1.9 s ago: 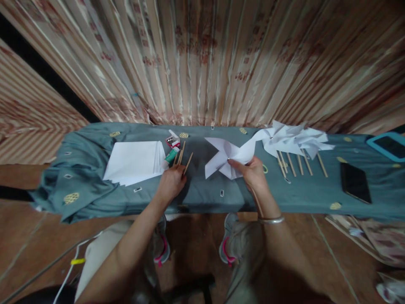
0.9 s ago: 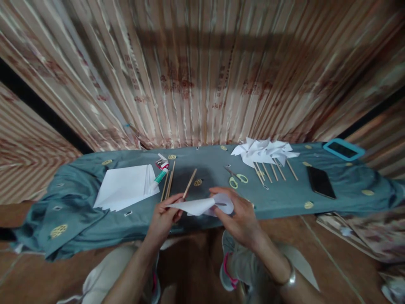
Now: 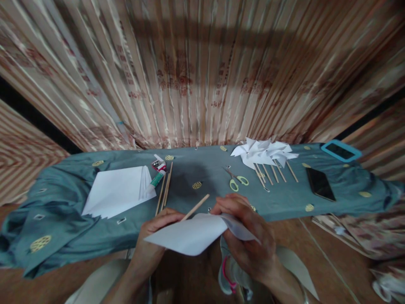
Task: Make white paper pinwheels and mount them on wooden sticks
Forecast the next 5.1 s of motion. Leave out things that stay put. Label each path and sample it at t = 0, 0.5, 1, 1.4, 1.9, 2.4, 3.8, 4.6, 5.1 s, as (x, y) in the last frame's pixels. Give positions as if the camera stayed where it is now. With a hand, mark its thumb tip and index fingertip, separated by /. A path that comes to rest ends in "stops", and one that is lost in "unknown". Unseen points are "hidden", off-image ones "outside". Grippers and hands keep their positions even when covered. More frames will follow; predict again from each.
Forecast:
white paper pinwheel: (204, 231) (204, 229) (203, 230) (204, 226) (206, 203) (193, 211) (186, 211) stops
wooden stick: (186, 217) (195, 218) (194, 219) (198, 216) (186, 224) (180, 243) (179, 257) (181, 255) (181, 254)
left hand: (184, 227)/(185, 220) (185, 229)/(186, 230) (187, 228)/(187, 227) (187, 230)/(185, 232) (187, 229)/(189, 222) (186, 245)/(184, 239) (185, 240)/(186, 237) (184, 240)/(186, 240) (183, 235)/(186, 240)
right hand: (227, 223)/(217, 202) (225, 222)/(220, 197) (224, 224)/(219, 199) (220, 216)/(216, 197) (207, 204)/(207, 203) (191, 214)/(195, 213) (188, 212)/(188, 208) (187, 213)/(188, 210) (188, 213)/(190, 212)

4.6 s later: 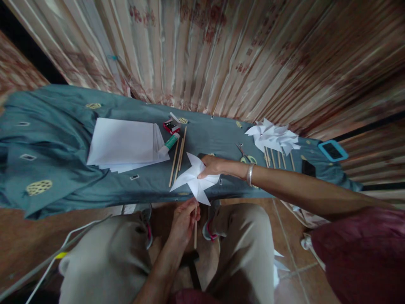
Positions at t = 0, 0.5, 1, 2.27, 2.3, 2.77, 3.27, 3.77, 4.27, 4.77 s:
white paper pinwheel: (197, 177) (196, 177) (199, 178) (200, 179) (201, 179) (201, 179) (201, 179) (204, 177) (215, 147) (220, 134)
wooden stick: (196, 214) (197, 213) (196, 216) (199, 216) (199, 216) (197, 214) (199, 214) (200, 217) (210, 188) (210, 165)
left hand: (201, 202)/(200, 202) (201, 198)/(199, 202) (202, 202)/(201, 204) (205, 201)/(204, 201) (205, 201)/(204, 201) (203, 197)/(204, 199) (205, 199)/(204, 199) (209, 201)/(206, 199) (222, 174)/(215, 171) (219, 160)/(214, 155)
right hand: (199, 179)/(200, 176) (199, 180)/(200, 179) (200, 180)/(200, 179) (203, 180)/(204, 179) (203, 181)/(204, 180) (202, 180)/(204, 181) (203, 181)/(204, 181) (205, 175)/(199, 152) (219, 148)/(213, 131) (243, 142)/(245, 130)

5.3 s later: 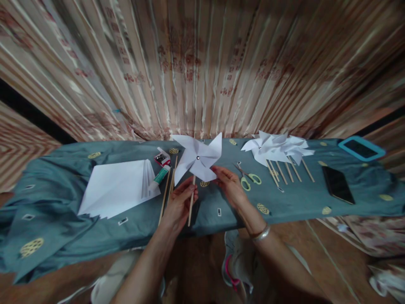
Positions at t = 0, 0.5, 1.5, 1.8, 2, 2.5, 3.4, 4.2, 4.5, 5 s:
white paper pinwheel: (198, 158) (190, 152) (191, 144) (194, 147) (194, 146) (195, 147) (201, 150) stops
wooden stick: (192, 193) (188, 187) (190, 179) (192, 180) (191, 180) (192, 181) (196, 184) stops
left hand: (198, 186)/(194, 179) (192, 181)/(187, 174) (195, 184)/(190, 182) (196, 186)/(191, 183) (196, 186)/(192, 183) (197, 187)/(192, 184) (199, 189)/(195, 187) stops
right hand: (215, 170)/(212, 169) (196, 191)/(196, 191) (213, 173)/(210, 174) (213, 173)/(209, 161) (211, 176)/(205, 166) (214, 178)/(204, 171) (216, 180)/(203, 170) (228, 171)/(223, 157) (221, 177)/(213, 169) (212, 181)/(205, 180)

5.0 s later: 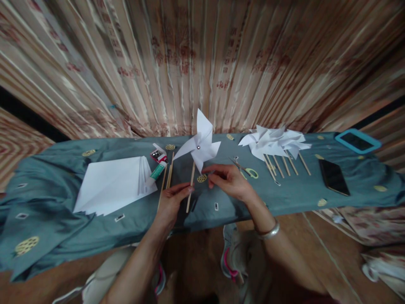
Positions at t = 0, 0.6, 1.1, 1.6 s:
white paper pinwheel: (198, 147) (206, 151) (199, 148) (201, 148)
right hand: (208, 176)/(202, 175) (236, 161)/(228, 146) (231, 166)/(220, 153) (224, 162)/(221, 153)

